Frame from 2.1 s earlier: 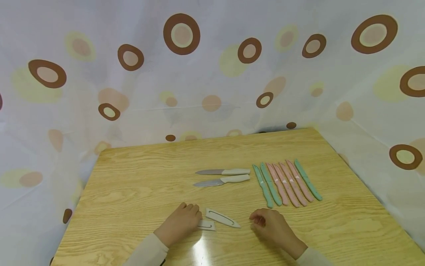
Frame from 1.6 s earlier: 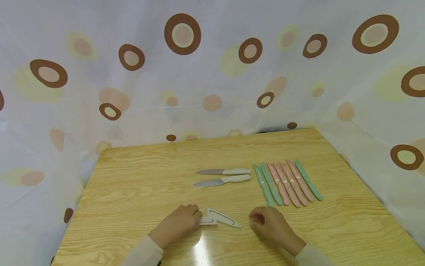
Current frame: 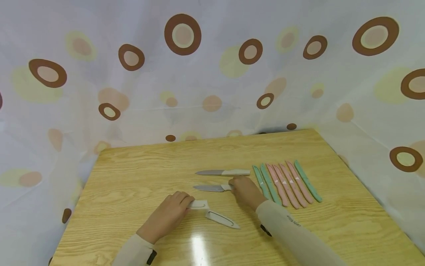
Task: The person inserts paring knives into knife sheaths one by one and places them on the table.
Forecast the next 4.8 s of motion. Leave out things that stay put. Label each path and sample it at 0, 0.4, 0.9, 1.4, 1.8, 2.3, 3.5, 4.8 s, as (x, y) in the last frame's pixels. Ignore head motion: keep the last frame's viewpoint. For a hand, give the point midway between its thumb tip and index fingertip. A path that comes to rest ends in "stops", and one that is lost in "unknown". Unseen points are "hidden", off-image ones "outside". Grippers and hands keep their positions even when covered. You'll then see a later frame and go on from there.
white-handled paring knife: (222, 188) (223, 187) (234, 192) (240, 200) (242, 201) (234, 204) (225, 208) (319, 181)
white knife sheath: (193, 205) (192, 203) (192, 198) (191, 196) (191, 198) (200, 204) (209, 208) (309, 169)
left hand: (198, 202) (198, 200) (197, 194) (197, 194) (198, 195) (205, 200) (213, 205) (227, 213)
right hand: (235, 188) (234, 186) (247, 193) (253, 200) (255, 198) (251, 200) (239, 205) (326, 190)

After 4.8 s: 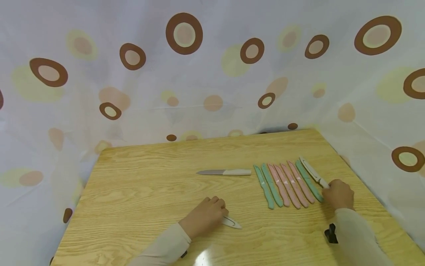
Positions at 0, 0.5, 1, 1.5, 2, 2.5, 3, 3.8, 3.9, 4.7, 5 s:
white-handled paring knife: (224, 172) (224, 172) (224, 172) (224, 172) (225, 172) (227, 177) (231, 184) (233, 199) (230, 200) (226, 203) (225, 203)
white knife sheath: (224, 219) (225, 221) (225, 221) (223, 216) (217, 193) (211, 185) (204, 183) (195, 162) (193, 161) (187, 161) (186, 160)
left hand: (228, 213) (227, 212) (224, 212) (222, 211) (216, 192) (213, 185) (209, 182) (199, 163) (199, 163) (194, 159) (194, 160)
right hand: (327, 190) (325, 191) (327, 180) (289, 167) (240, 172) (238, 179) (243, 188) (245, 204) (243, 205) (237, 209) (236, 210)

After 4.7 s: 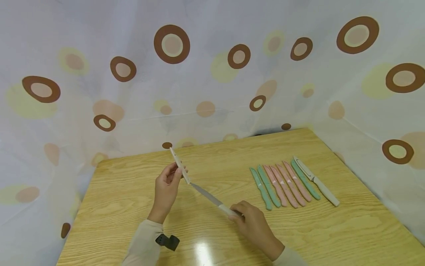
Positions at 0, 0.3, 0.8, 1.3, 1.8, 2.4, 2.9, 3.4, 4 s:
white-handled paring knife: (221, 205) (220, 206) (218, 207) (219, 207) (215, 202) (214, 198) (252, 190) (328, 180) (325, 180)
white knife sheath: (180, 166) (179, 166) (178, 167) (176, 167) (188, 172) (201, 179) (239, 174) (316, 165) (312, 168)
left hand: (187, 164) (187, 165) (187, 165) (184, 165) (196, 171) (209, 178) (208, 186) (194, 197) (194, 199)
right hand: (234, 212) (232, 212) (231, 214) (230, 213) (227, 210) (225, 205) (261, 195) (329, 183) (331, 184)

